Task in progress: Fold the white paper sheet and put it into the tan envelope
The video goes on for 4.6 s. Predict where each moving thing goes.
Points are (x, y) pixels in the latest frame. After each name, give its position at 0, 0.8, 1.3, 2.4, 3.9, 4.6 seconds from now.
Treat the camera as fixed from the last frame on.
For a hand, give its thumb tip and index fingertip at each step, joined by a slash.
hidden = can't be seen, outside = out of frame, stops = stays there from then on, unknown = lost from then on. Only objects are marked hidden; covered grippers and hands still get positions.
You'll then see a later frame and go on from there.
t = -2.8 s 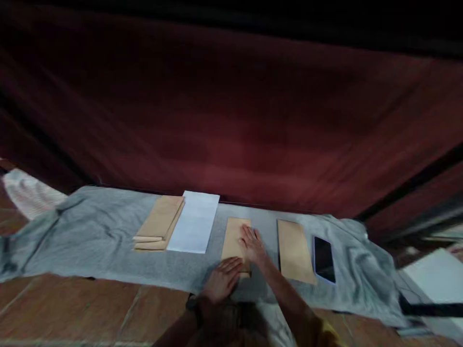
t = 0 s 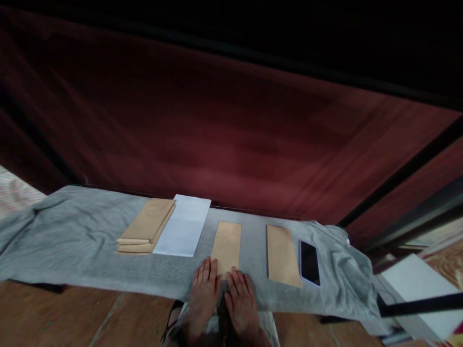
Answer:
tan envelope: (226, 248) (241, 241) (234, 251) stops
left hand: (216, 278)/(215, 261) (231, 262)/(227, 252) (223, 272)/(222, 255) (245, 246)/(247, 233) (232, 301)/(242, 279) (225, 306)/(234, 281)
right hand: (226, 294)/(226, 276) (243, 267)/(235, 262) (236, 280)/(229, 285) (239, 288)/(236, 271) (233, 243)/(234, 231) (241, 296)/(237, 276)

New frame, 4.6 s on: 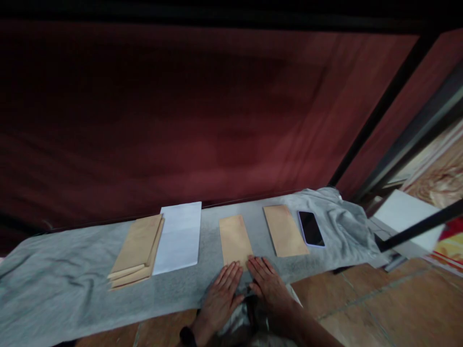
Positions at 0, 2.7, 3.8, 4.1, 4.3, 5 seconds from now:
tan envelope: (236, 242) (259, 226) (284, 229) stops
left hand: (242, 297)/(244, 272) (260, 248)/(255, 243) (278, 250)/(280, 240) (272, 254)/(271, 239) (229, 255)/(224, 241) (205, 268)/(203, 260)
right hand: (255, 283)/(246, 266) (280, 269)/(275, 248) (302, 273)/(298, 253) (296, 272)/(294, 255) (279, 270)/(276, 256) (262, 268)/(257, 255)

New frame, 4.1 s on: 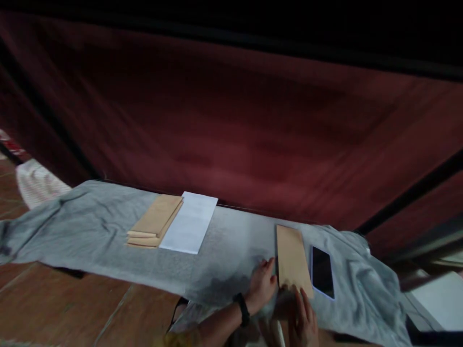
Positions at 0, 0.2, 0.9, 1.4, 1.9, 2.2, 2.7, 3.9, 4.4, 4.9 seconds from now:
white paper sheet: (190, 222) (190, 222) (196, 228) (229, 245) (229, 246) (229, 246) (231, 248) stops
left hand: (271, 278)/(275, 262) (228, 259)/(228, 243) (203, 261)/(203, 252) (240, 290)/(240, 277) (218, 268)/(210, 253) (218, 271)/(212, 254) (220, 271)/(219, 254) (233, 239)/(235, 226) (237, 231)/(235, 221) (234, 228)/(234, 219)
right hand: (292, 311)/(296, 291) (273, 299)/(275, 282) (255, 288)/(255, 272) (256, 287)/(255, 272) (229, 276)/(230, 261) (235, 277)/(233, 264) (242, 276)/(238, 263) (241, 237)/(243, 228) (245, 229)/(246, 222) (246, 228)/(250, 219)

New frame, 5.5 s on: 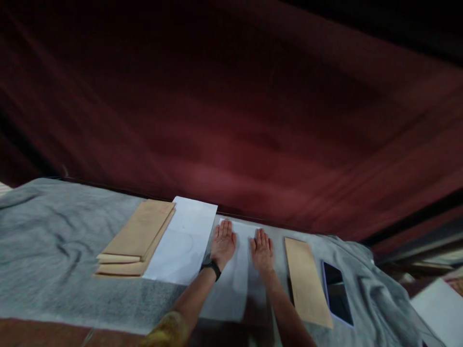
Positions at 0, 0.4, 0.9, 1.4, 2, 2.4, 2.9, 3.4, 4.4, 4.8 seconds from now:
white paper sheet: (237, 268) (237, 267) (237, 267) (238, 266) (243, 289) (248, 284) (248, 274) (248, 278) (246, 275) (243, 274)
left hand: (232, 235)/(230, 223) (234, 256)/(235, 241) (220, 306)/(219, 282) (201, 314)/(219, 295) (194, 343)/(220, 329) (210, 315)/(212, 286) (218, 285)/(219, 272) (230, 286)/(234, 267) (237, 277)/(232, 257) (242, 282)/(244, 262)
right hand: (253, 241)/(257, 231) (252, 263)/(255, 248) (256, 296)/(260, 276) (261, 309)/(264, 287) (276, 331)/(272, 297) (277, 322)/(266, 309) (276, 299)/(280, 277) (261, 291)/(262, 274) (265, 281)/(273, 266) (258, 274)/(263, 260)

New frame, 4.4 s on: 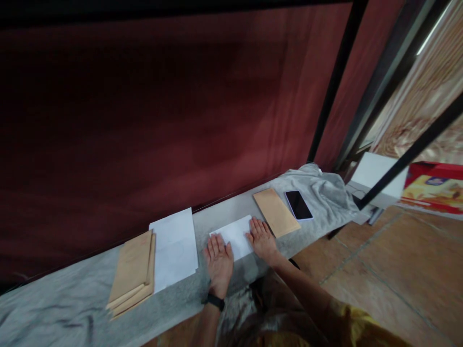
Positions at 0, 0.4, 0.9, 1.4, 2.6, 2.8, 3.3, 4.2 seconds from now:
left hand: (228, 245)/(219, 235) (235, 245)/(230, 233) (224, 245)/(218, 234) (239, 243)/(232, 231) (226, 262)/(214, 250) (245, 262)/(238, 246) (239, 250)/(236, 240) (230, 265)/(230, 252)
right hand: (249, 233)/(251, 221) (242, 233)/(243, 222) (241, 233)/(242, 221) (246, 232)/(247, 220) (253, 253)/(255, 234) (254, 253)/(254, 235) (244, 242)/(241, 234) (246, 228)/(246, 217)

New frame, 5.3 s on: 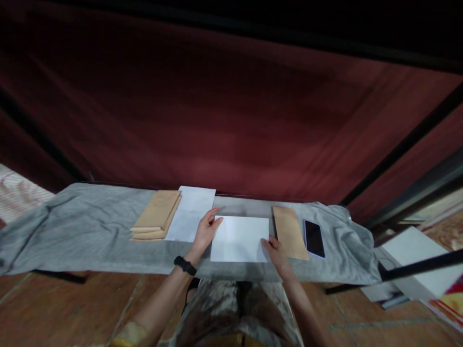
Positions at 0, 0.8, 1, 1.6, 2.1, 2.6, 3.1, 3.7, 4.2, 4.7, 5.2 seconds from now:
white paper sheet: (240, 239) (240, 242) (240, 241) (240, 242) (241, 242) (238, 242) (241, 242) (242, 246) (249, 232) (237, 259) (243, 264)
left hand: (221, 220)/(219, 213) (237, 242)/(237, 230) (237, 241)/(239, 229) (228, 239)/(225, 227) (228, 238)/(224, 226) (253, 242)/(248, 229) (227, 238)/(221, 227) (227, 238)/(222, 228) (238, 225)/(240, 220) (234, 254)/(239, 245) (226, 247)/(228, 240)
right hand: (263, 239)/(260, 245) (246, 238)/(244, 229) (242, 239)/(241, 229) (254, 237)/(261, 227) (253, 245)/(258, 233) (257, 247)/(259, 233) (256, 244)/(259, 232) (261, 229)/(256, 230) (260, 225)/(256, 226) (244, 248)/(239, 246) (259, 243)/(258, 247)

